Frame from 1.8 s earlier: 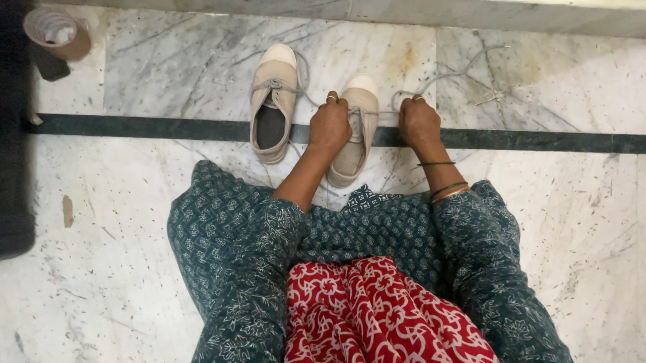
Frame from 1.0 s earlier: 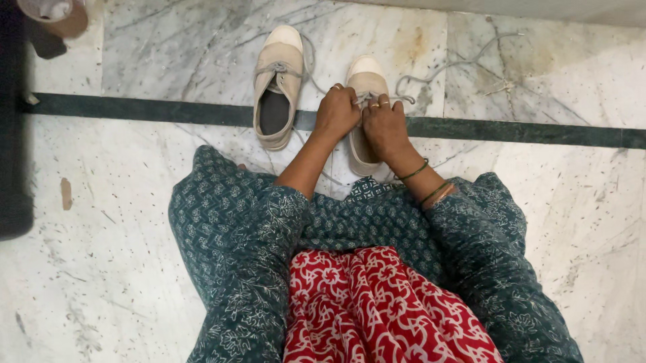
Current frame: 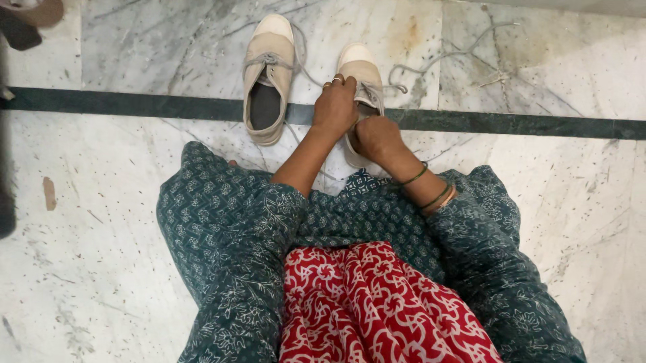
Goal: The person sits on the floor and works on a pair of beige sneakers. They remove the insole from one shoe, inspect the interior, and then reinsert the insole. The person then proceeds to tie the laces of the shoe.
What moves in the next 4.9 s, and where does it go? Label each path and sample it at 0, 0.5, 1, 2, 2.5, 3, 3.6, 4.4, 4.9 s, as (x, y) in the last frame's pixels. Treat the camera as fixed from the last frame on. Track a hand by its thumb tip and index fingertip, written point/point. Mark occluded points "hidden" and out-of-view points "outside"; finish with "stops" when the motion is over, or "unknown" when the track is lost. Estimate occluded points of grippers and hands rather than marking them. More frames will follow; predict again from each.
beige sneaker with white toe cap: (361, 101) (366, 97) (382, 109) (372, 125) (395, 101) (397, 97) (400, 96) (409, 49) (381, 58)
beige insole: hidden hidden hidden (359, 101) (342, 131) (446, 60) stops
left hand: (352, 102)/(350, 87) (353, 104)/(349, 93) (356, 99)/(363, 91) (329, 131)/(331, 107) (353, 130)/(345, 109) (360, 129)/(362, 123) (362, 132)/(364, 131) (359, 68)/(367, 81) (340, 53)/(351, 48)
right hand: (358, 129)/(365, 131) (353, 136)/(363, 129) (347, 135)/(352, 136) (369, 104)/(368, 99) (360, 110)/(353, 103) (441, 63)/(452, 50) (397, 102)/(400, 104) (371, 108)/(375, 103) (385, 88)/(405, 41)

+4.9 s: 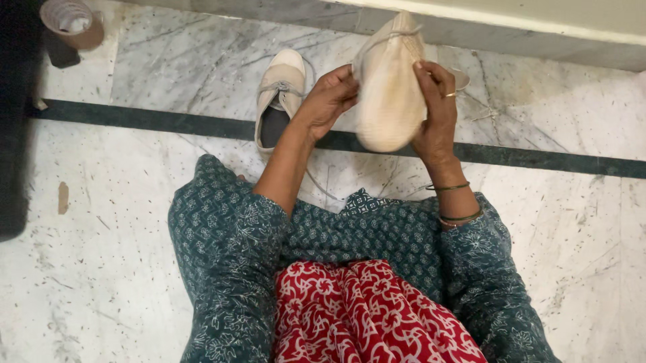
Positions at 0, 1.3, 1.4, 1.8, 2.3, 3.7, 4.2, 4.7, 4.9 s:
beige sneaker with white toe cap: (390, 85) (377, 97) (385, 91) (352, 124) (383, 74) (416, 58) (365, 85) (371, 98) (376, 106)
left hand: (354, 78)/(363, 75) (356, 98)/(366, 96) (366, 90)/(378, 90) (341, 115)/(350, 121) (345, 78)/(355, 78) (345, 92)/(325, 69) (334, 92)/(316, 77) (333, 88)/(315, 74) (358, 118)/(357, 75)
right hand: (393, 110)/(413, 70) (385, 119)/(391, 93) (396, 105)/(406, 81) (377, 138)/(371, 120) (389, 114)/(391, 92) (405, 106)/(450, 71) (377, 127)/(403, 86) (382, 142)/(398, 100) (398, 134)/(402, 99)

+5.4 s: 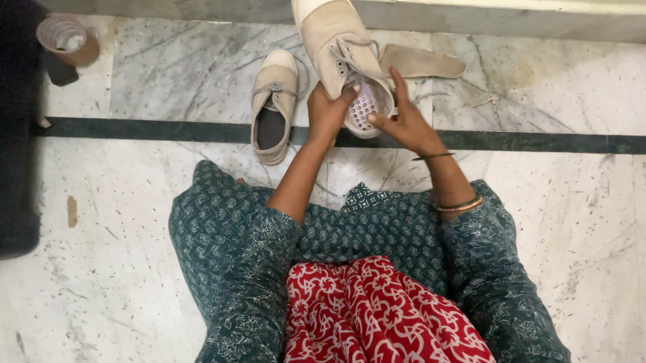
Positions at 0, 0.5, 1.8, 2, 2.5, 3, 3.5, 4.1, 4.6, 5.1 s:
beige sneaker with white toe cap: (345, 63) (355, 91) (357, 120) (352, 97) (428, 61) (345, 118) (363, 127) (363, 129) stops
beige insole: (421, 63) (421, 63) (421, 63) (421, 63) (421, 63) (421, 63) (420, 55) (421, 61) (419, 37) (413, 64)
grey shoelace: (349, 52) (349, 52) (349, 52) (363, 67) (384, 88) (395, 99) (391, 110) stops
left hand: (350, 93)/(339, 80) (331, 77)/(331, 82) (337, 100)/(333, 97) (340, 94)/(337, 85) (384, 117)/(393, 109) (330, 97)/(333, 93) (355, 127)/(359, 121) (355, 132)/(358, 125) (355, 132)/(359, 123) (354, 132)/(357, 120)
right hand: (376, 113)/(395, 69) (387, 108)/(384, 106) (376, 112)/(384, 105) (379, 115)/(389, 103) (388, 104)/(396, 89) (407, 103)/(411, 104) (437, 81)/(435, 64) (428, 86)/(422, 75) (444, 55)/(443, 50) (431, 50)/(425, 51)

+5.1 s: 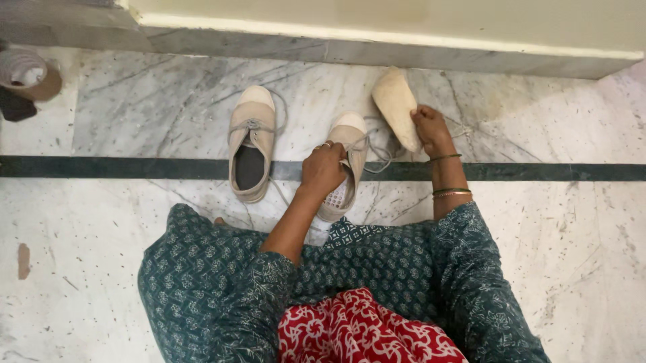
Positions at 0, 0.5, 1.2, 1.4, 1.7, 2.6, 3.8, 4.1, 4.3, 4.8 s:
beige sneaker with white toe cap: (344, 164) (343, 172) (341, 159) (342, 155) (343, 160) (336, 166) (339, 154) (342, 155) (336, 150) (334, 150)
beige insole: (398, 109) (363, 135) (379, 200) (349, 227) (349, 224) (339, 212) (386, 191) (380, 185) (376, 184) (367, 180)
left hand: (339, 166)/(341, 153) (310, 105)/(311, 102) (327, 155)/(332, 129) (326, 170)/(350, 149) (330, 156)/(340, 144) (328, 158)/(332, 156) (330, 161)/(333, 154) (330, 158)/(335, 155) stops
right hand: (411, 90)/(405, 90) (396, 143)/(388, 140) (452, 202)/(426, 185) (414, 239)/(391, 219) (416, 255)/(389, 230) (383, 240)/(367, 218) (335, 179)/(336, 163) (330, 171)/(333, 169) (342, 179)/(342, 165) (344, 176)/(345, 167)

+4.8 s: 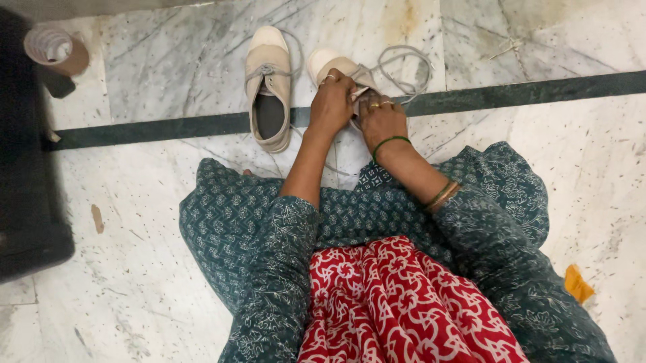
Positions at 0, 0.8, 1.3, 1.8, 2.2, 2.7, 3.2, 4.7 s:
beige sneaker with white toe cap: (351, 89) (355, 92) (354, 98) (363, 89) (359, 91) (364, 89) (367, 96) (331, 121)
beige insole: (389, 118) (366, 112) stops
grey shoelace: (398, 73) (398, 73) (398, 73) (398, 73) (398, 73) (398, 73) (398, 73) (352, 102)
left hand: (350, 96)/(351, 90) (387, 145)/(379, 132) (390, 150)/(384, 136) (348, 134)/(349, 135) (344, 134)/(342, 128) (345, 142)/(350, 140) (346, 134)/(342, 120) (295, 83)/(294, 75)
right hand: (367, 117)/(368, 107) (390, 109)/(401, 116) (390, 116)/(401, 128) (381, 116)/(384, 119) (350, 138)/(352, 137) (355, 125)/(354, 104) (353, 131)/(354, 108) (556, 44)/(548, 51)

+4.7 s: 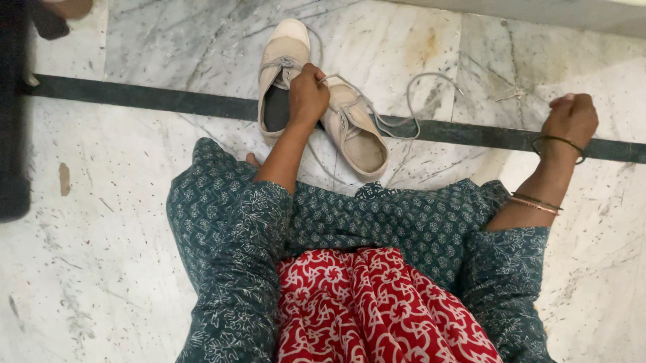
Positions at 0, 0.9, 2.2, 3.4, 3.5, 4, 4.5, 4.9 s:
beige sneaker with white toe cap: (351, 127) (351, 127) (376, 157) (379, 140) (378, 139) (380, 142) (380, 144) (377, 139)
grey shoelace: (371, 113) (366, 108) (444, 142) (449, 134) (448, 133) (446, 132) (444, 131) (403, 142)
left hand: (319, 82)/(320, 75) (363, 67)/(359, 71) (352, 141)/(352, 133) (378, 147)/(383, 142) (377, 147)/(382, 141) (373, 145)/(384, 142) (375, 148)/(373, 157) (368, 142)/(365, 138)
right hand: (562, 99)/(554, 104) (484, 73)/(481, 59) (540, 74)/(538, 63) (395, 135)/(397, 134) (394, 137)/(397, 137) (390, 138)/(393, 138) (399, 134)/(399, 129) (404, 125)/(406, 110)

